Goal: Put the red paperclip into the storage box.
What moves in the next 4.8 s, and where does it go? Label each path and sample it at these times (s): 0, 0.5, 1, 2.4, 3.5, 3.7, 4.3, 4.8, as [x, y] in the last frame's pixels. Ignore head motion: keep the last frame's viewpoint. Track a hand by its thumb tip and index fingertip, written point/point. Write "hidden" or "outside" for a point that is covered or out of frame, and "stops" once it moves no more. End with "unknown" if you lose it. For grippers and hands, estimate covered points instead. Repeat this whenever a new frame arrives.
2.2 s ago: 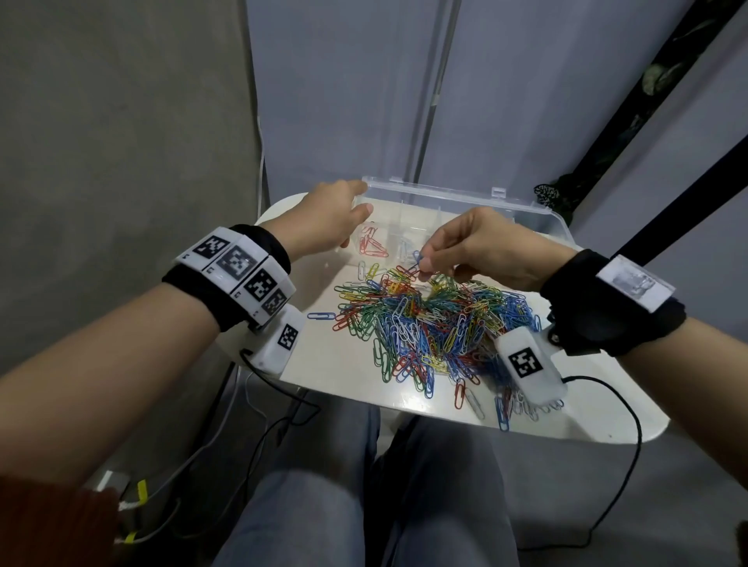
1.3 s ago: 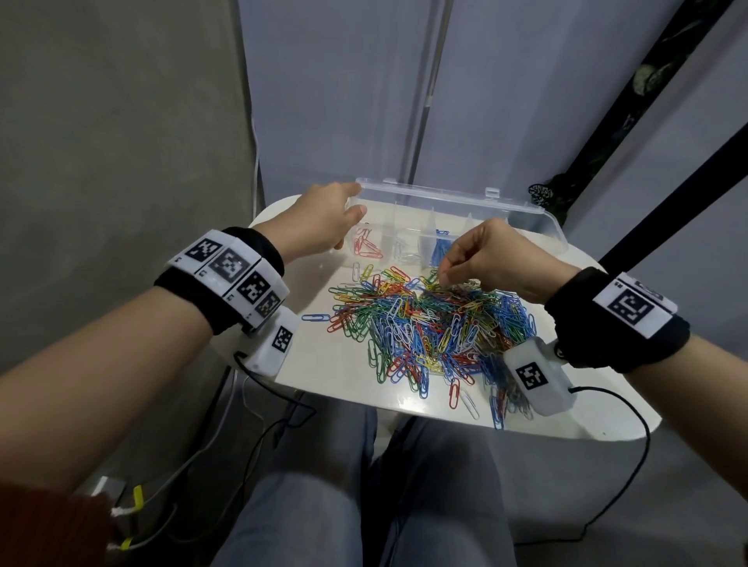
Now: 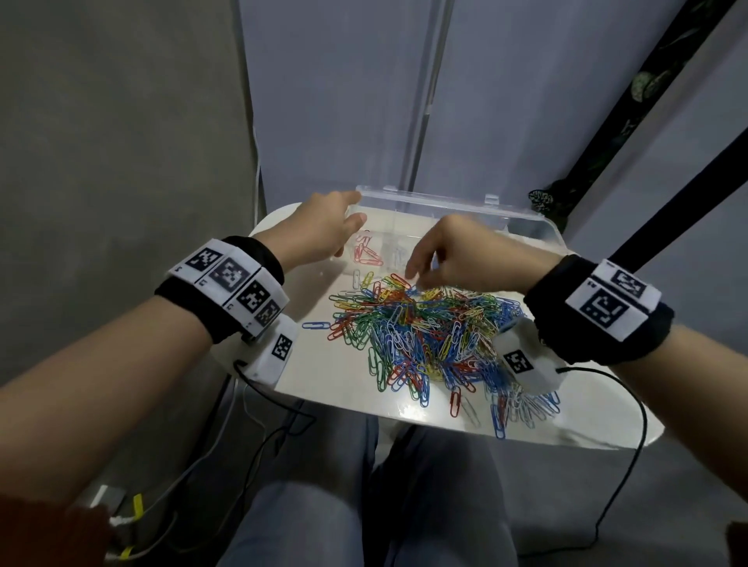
blue paperclip: hidden hidden hidden hidden hidden hidden [532, 289] [454, 231]
right hand: [413, 284]/[404, 275] [435, 307]/[433, 299] [454, 284]/[455, 287] [458, 268]/[458, 263] [489, 322]/[525, 325] [507, 326]/[516, 321] [527, 279]/[530, 276] [462, 225]/[466, 222]

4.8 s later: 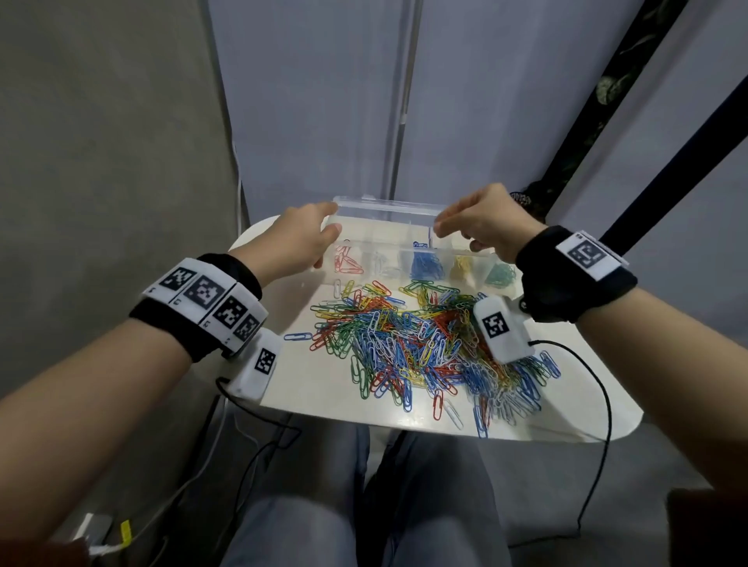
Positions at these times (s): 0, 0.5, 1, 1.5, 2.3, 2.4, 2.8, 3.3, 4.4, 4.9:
blue paperclip: hidden hidden hidden hidden [468, 247] [451, 241] hidden hidden hidden hidden
left hand: [339, 219]/[336, 200] [338, 220]/[334, 202] [339, 220]/[335, 202] [338, 221]/[335, 202] [333, 221]/[334, 202] [333, 221]/[334, 202] [334, 223]/[330, 201] [482, 322]/[492, 298] [470, 314]/[474, 308] [437, 306]/[439, 303]
right hand: [437, 230]/[441, 227] [556, 342]/[543, 329] [529, 345]/[525, 335] [517, 342]/[518, 338] [456, 237]/[462, 236] [441, 231]/[446, 229] [527, 236]/[531, 231] [505, 348]/[491, 313] [522, 373]/[520, 338] [495, 346]/[485, 303]

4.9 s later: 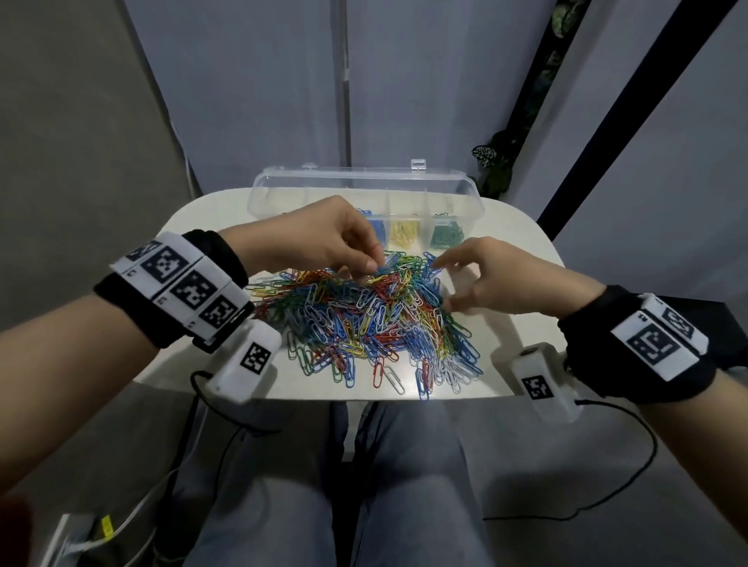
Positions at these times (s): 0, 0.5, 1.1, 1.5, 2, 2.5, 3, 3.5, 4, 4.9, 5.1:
small bunch of blue paperclips: [385, 268] [335, 271] [346, 288] [348, 275] [349, 190] hidden hidden hidden hidden hidden hidden
left hand: [373, 271]/[377, 267] [328, 272]/[341, 262] [340, 298]/[359, 285] [343, 282]/[345, 272] [343, 202]/[333, 198] [423, 239]/[425, 211] [420, 356]/[424, 328] [426, 381]/[437, 368] [399, 320]/[414, 285] [401, 340]/[408, 332] [413, 343]/[419, 338]
right hand: [439, 306]/[430, 262] [446, 328]/[425, 269] [435, 331]/[417, 269] [435, 332]/[418, 269] [435, 330]/[417, 270] [443, 326]/[422, 260] [444, 364]/[473, 334] [451, 330]/[476, 319] [455, 331]/[475, 320] [451, 336]/[468, 321] [452, 338]/[467, 320]

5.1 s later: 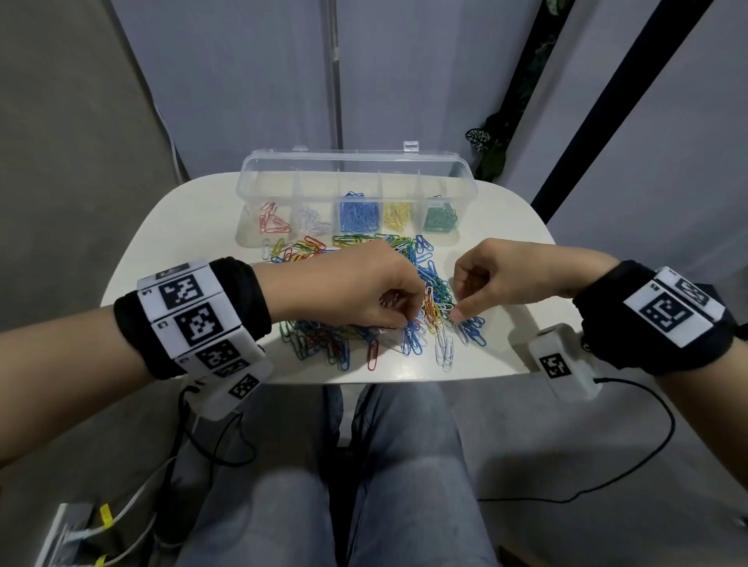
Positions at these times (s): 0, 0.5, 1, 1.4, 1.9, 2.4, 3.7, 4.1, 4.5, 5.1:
small bunch of blue paperclips: [413, 329] [400, 271] [354, 174] hidden hidden hidden hidden hidden hidden hidden
green paperclip: hidden hidden hidden hidden hidden [417, 240] [382, 232] [443, 178] hidden hidden
left hand: [408, 325]/[413, 320] [392, 268]/[391, 266] [340, 165]/[339, 169] [367, 160]/[359, 145] [365, 272]/[365, 246] [372, 257]/[369, 237] [352, 262]/[346, 249] [331, 283]/[337, 243] [314, 302]/[325, 255] [321, 287]/[330, 257]
right hand: [446, 319]/[461, 302] [420, 312]/[406, 261] [423, 311]/[410, 257] [427, 306]/[414, 256] [401, 284]/[413, 267] [420, 253]/[421, 247] [386, 233]/[386, 220] [442, 170]/[444, 158] [386, 217]/[379, 210] [334, 268]/[337, 250]

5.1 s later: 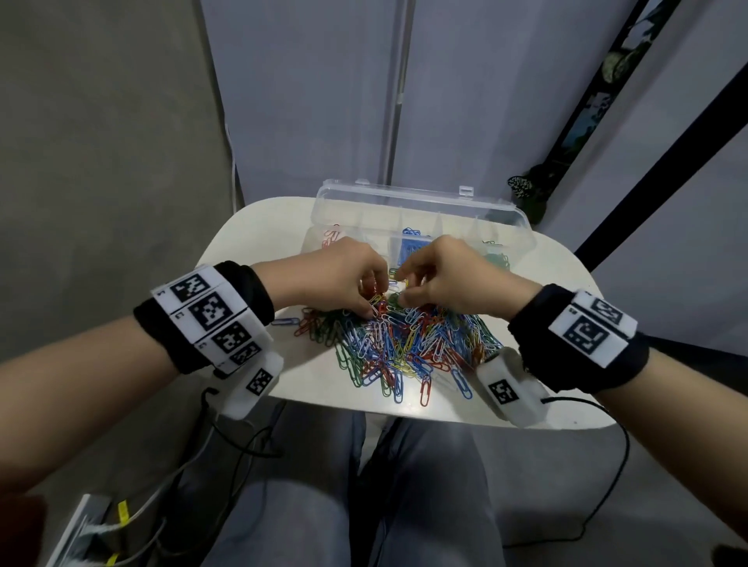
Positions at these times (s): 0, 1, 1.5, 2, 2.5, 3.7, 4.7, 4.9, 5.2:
green paperclip: hidden [459, 255] [492, 244] hidden hidden hidden hidden hidden hidden
red paperclip: hidden hidden hidden hidden hidden [395, 296] [334, 251] hidden hidden
left hand: [376, 317]/[386, 289] [390, 312]/[394, 282] [344, 298]/[344, 264] [301, 328]/[314, 283] [334, 320]/[346, 284] [373, 279]/[370, 275] [316, 260]/[304, 259] [330, 227]/[312, 205] [328, 207]/[313, 179]
right hand: [393, 300]/[396, 283] [461, 254]/[458, 242] [500, 223]/[504, 215] [413, 247]/[411, 237] [373, 314]/[368, 297] [412, 299]/[406, 291] [347, 192]/[358, 191] [402, 198]/[402, 188] [471, 276]/[457, 261]

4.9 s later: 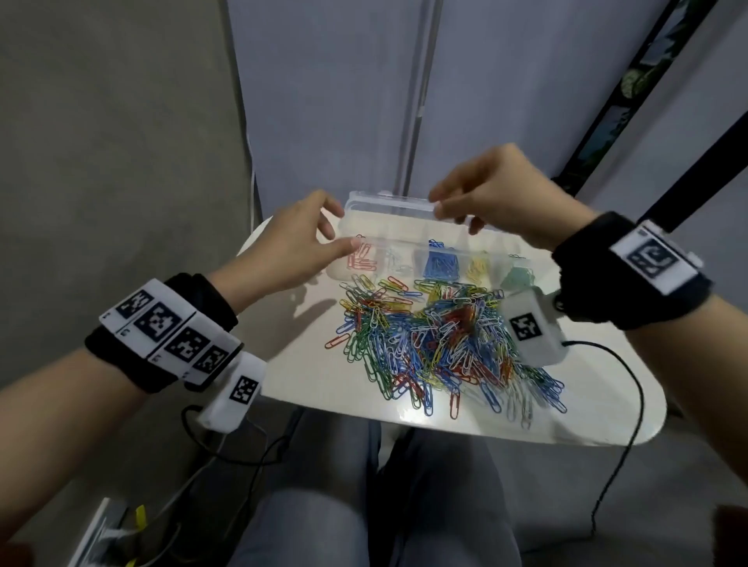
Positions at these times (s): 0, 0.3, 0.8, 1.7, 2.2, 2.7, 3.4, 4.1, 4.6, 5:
green paperclip: hidden hidden hidden [475, 286] [431, 287] [426, 287] [378, 200] [526, 252] hidden hidden
left hand: [361, 239]/[342, 217] [357, 218]/[341, 191] [358, 218]/[358, 204] [345, 222]/[350, 203] [423, 273]/[421, 274] [396, 274]/[393, 283] [330, 279]/[321, 279] [358, 221]/[339, 192] [355, 223]/[349, 212] [355, 223]/[348, 215]
right hand: [434, 212]/[433, 202] [500, 290]/[486, 274] [491, 324]/[457, 286] [480, 299]/[471, 288] [439, 301]/[429, 291] [439, 297]/[431, 288] [390, 209]/[391, 205] [541, 245]/[541, 232] [538, 345]/[528, 326] [530, 396]/[529, 352]

